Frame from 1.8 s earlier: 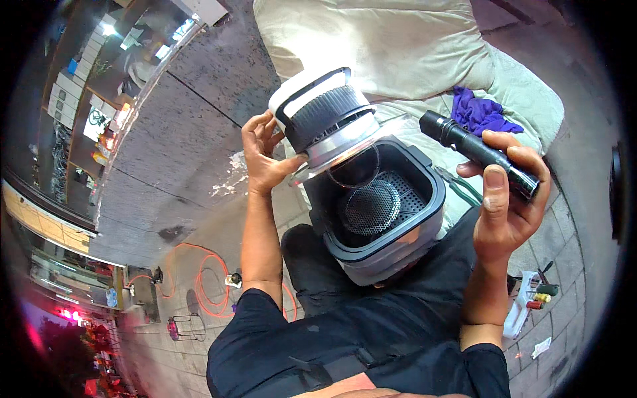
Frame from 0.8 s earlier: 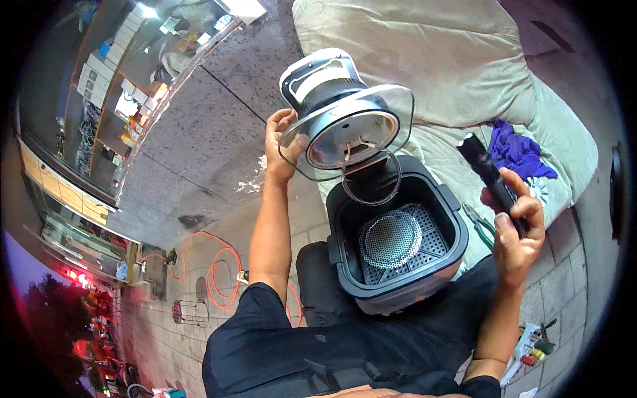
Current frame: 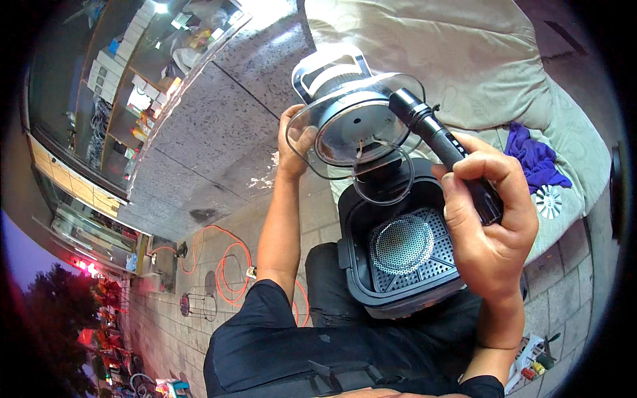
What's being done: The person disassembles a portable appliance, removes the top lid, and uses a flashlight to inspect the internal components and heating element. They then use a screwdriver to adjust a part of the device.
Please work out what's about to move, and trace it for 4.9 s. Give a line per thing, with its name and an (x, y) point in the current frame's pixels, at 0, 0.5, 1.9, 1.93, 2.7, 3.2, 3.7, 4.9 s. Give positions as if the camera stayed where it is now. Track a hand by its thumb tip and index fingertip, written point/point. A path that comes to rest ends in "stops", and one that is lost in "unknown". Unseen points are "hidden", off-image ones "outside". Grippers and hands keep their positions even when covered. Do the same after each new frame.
air fryer with hinged glass lid: (396, 219) (393, 214) (371, 220) (370, 219) (400, 218) (401, 218) (419, 233) (330, 253)
black flashlight: (445, 149) (437, 163) (345, 85) (324, 73) (305, 21) (311, 6) hidden (444, 205)
left hand: (315, 130)/(303, 108) (320, 133)/(304, 108) (365, 158)/(338, 107) (365, 159)/(339, 108) (343, 126)/(383, 122) (364, 127)/(370, 113) (355, 135)/(354, 109) (341, 142)/(349, 140)
right hand: (455, 186)/(464, 168) (453, 199)/(463, 185) (341, 93)/(339, 62) (332, 97)/(328, 63) (319, 33)/(318, 4) (304, 30)/(305, 13) unknown

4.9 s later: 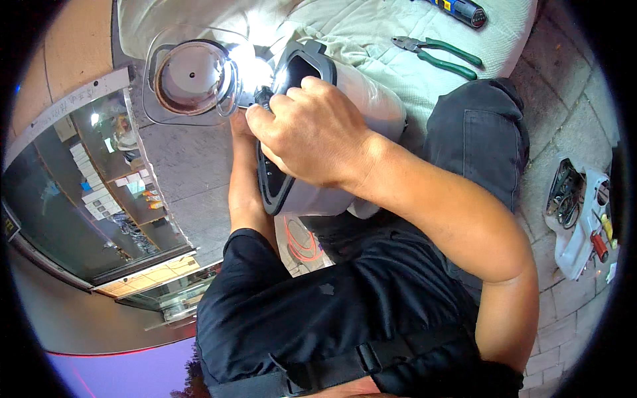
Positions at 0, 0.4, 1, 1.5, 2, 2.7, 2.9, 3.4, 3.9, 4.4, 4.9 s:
air fryer with hinged glass lid: (309, 179) (306, 137) (321, 128) (333, 118) (334, 117) (348, 116) (351, 116) (352, 121) (350, 123) (350, 120) (344, 119)
black flashlight: (264, 98) (271, 45) (231, 109) (258, 98) (258, 104) outside (452, 12) (434, 14) (429, 17) (426, 21) (449, 23)
blue electric screwdriver: (458, 9) (458, 9) (458, 9) (458, 9) (458, 9) (458, 9) (458, 9) (458, 9) (458, 9) (458, 9) outside
left hand: (235, 97)/(246, 86) (237, 92)/(247, 83) (244, 82)/(252, 70) (248, 88)/(254, 77) (247, 89)/(253, 77) (247, 91)/(254, 80) (250, 96)/(255, 87) (250, 93)/(253, 87) (253, 95)/(256, 85) (249, 91)/(253, 78) (245, 91)/(251, 74)
right hand: (271, 134)/(275, 122) (275, 55)/(287, 45) (243, 121)/(233, 95) (270, 114)/(261, 86) (266, 115)/(259, 87) (463, 4)/outside (464, 21)/(460, 4) (445, 24)/(451, 17) (433, 26)/(451, 24) (429, 13)/(443, 2) outside

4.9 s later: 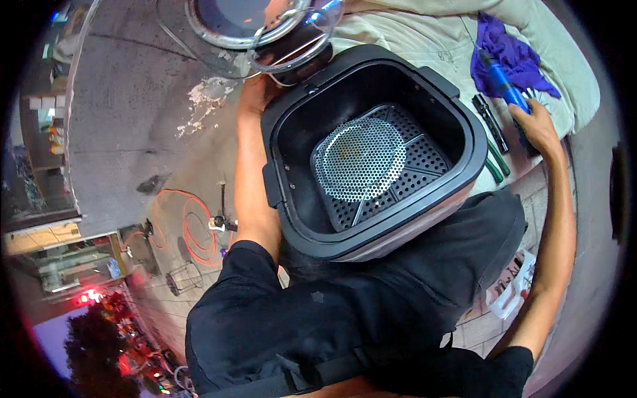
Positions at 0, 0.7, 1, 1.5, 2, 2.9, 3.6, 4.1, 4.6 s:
air fryer with hinged glass lid: (366, 149) (389, 139) (389, 136) (386, 134) (383, 132) (387, 146) (379, 150) (389, 139) (391, 141)
blue electric screwdriver: (511, 97) (500, 116) (482, 139) (413, 97) (403, 103) (390, 86) (398, 88) (397, 82) (387, 88)
short screwdriver bit: (470, 35) outside (360, 68) (316, 58) (317, 68) hidden hidden hidden hidden
left hand: (271, 54)/(284, 40) (288, 48)/(294, 39) (288, 48)/(296, 42) (290, 45)/(296, 31) (288, 46)/(293, 30) (281, 47)/(293, 43) (281, 47)/(296, 38) (290, 46)/(300, 44) (289, 46)/(299, 43)
right hand: (514, 108)/(522, 109) (495, 146)/(500, 111) (460, 117)/(481, 133) (372, 71)/(419, 91) (374, 76)/(416, 103) (348, 72)/(388, 81) (353, 73)/(392, 71) (365, 72)/(397, 72) (359, 73)/(389, 74)

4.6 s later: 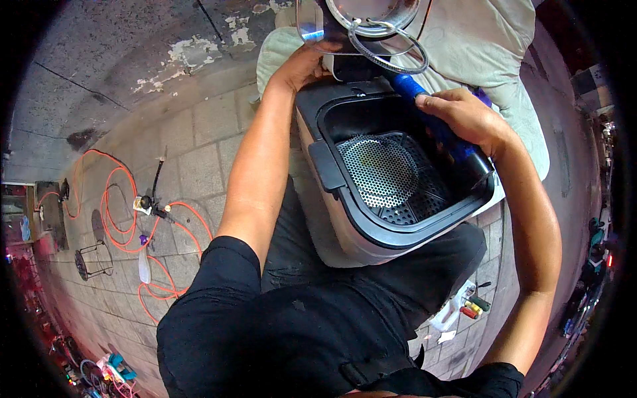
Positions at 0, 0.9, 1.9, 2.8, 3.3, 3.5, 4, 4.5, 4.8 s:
air fryer with hinged glass lid: (388, 164) (342, 145) (299, 124) (334, 148) (338, 154) (341, 159) (347, 149) (361, 151) (367, 150)
blue electric screwdriver: (436, 124) (520, 176) (475, 159) (474, 168) stops
left hand: (336, 43)/(342, 46) (300, 38)/(312, 38) (297, 33)/(306, 33) (314, 32)/(324, 32) (301, 35)/(313, 34) (313, 38)/(323, 38) (322, 42)/(334, 42) (323, 44)/(330, 43) (330, 42)/(338, 44)
right hand: (419, 103)/(425, 112) (501, 181)/(511, 170) (460, 160)/(466, 160) (477, 306)/(479, 312) (478, 312)/(479, 314) (483, 307)/(483, 310) (484, 309)/(484, 310) (541, 303)/(536, 304) (538, 250)/(531, 257)

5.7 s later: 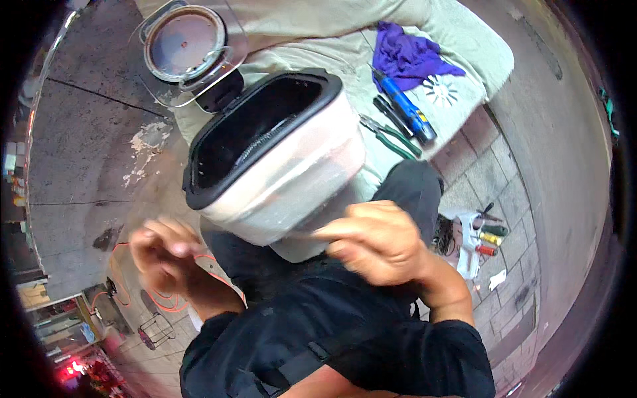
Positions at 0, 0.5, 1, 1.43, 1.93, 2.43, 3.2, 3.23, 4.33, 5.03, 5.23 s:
blue electric screwdriver: (405, 106) (407, 103) (416, 110) (410, 204) (388, 236) (394, 240) (392, 220) (395, 222) (395, 262) (386, 267) (384, 268)
long screwdriver bit: (294, 235) (294, 188) (359, 137) (395, 97) (382, 136) (394, 146) (380, 128) (383, 129) (340, 135) (360, 116) (354, 116)
short screwdriver bit: hidden hidden (375, 42) (430, 110) (438, 123) (444, 135) (412, 120) stops
left hand: (149, 259)/(160, 224) (322, 219)/(346, 217) (384, 150)/(398, 150) (416, 122)/(422, 125) (394, 158)/(411, 167) (401, 168)/(415, 176) (391, 148)/(411, 159) (393, 149)/(413, 159) (340, 114)/(392, 125) (369, 122)/(405, 132) (362, 125)/(394, 130)
right hand: (339, 248)/(328, 231) (400, 102)/(413, 100) (404, 91)/(406, 97) (415, 201)/(399, 195) (406, 144)/(391, 153) (459, 114)/(437, 113) (422, 153)/(425, 138) (418, 177)/(425, 152) (389, 275)/(374, 260) (392, 206)/(367, 213) (380, 203)/(360, 207)

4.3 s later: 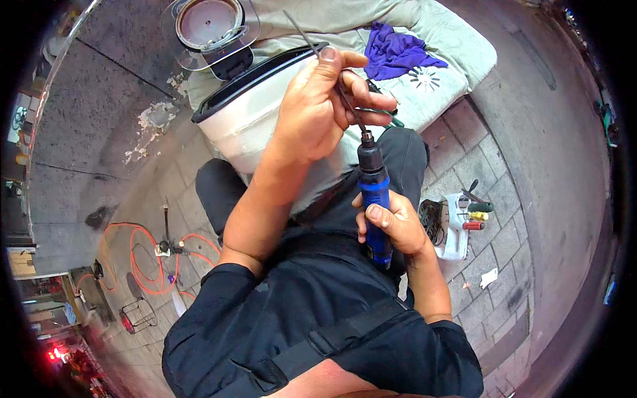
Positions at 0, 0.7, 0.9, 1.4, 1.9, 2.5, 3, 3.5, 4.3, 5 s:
blue electric screwdriver: (376, 202) (368, 209) (366, 208) (368, 211) (369, 221) (373, 208) (384, 219) (383, 212) (394, 210) (389, 223)
long screwdriver bit: (323, 66) (342, 65) (336, 63) (336, 75) (343, 92) (365, 71) (404, 97) (426, 94) (441, 113) (453, 129)
left hand: (323, 48)/(363, 62) (347, 65)/(379, 82) (342, 66)/(370, 80) (342, 70)/(366, 86) (357, 87)/(375, 105) (370, 65)/(392, 88) (400, 130)/(408, 155) (423, 123)/(424, 148) (413, 155)/(425, 164) (413, 174)/(421, 181)
right hand: (370, 209)/(357, 205) (371, 147)/(350, 158) (360, 140)/(343, 152) (362, 146)/(343, 154) (367, 159)/(349, 167) (374, 143)/(357, 141) (451, 155)/(446, 148) (432, 79)/(418, 72) (449, 91)/(433, 84) (455, 124)/(441, 115)

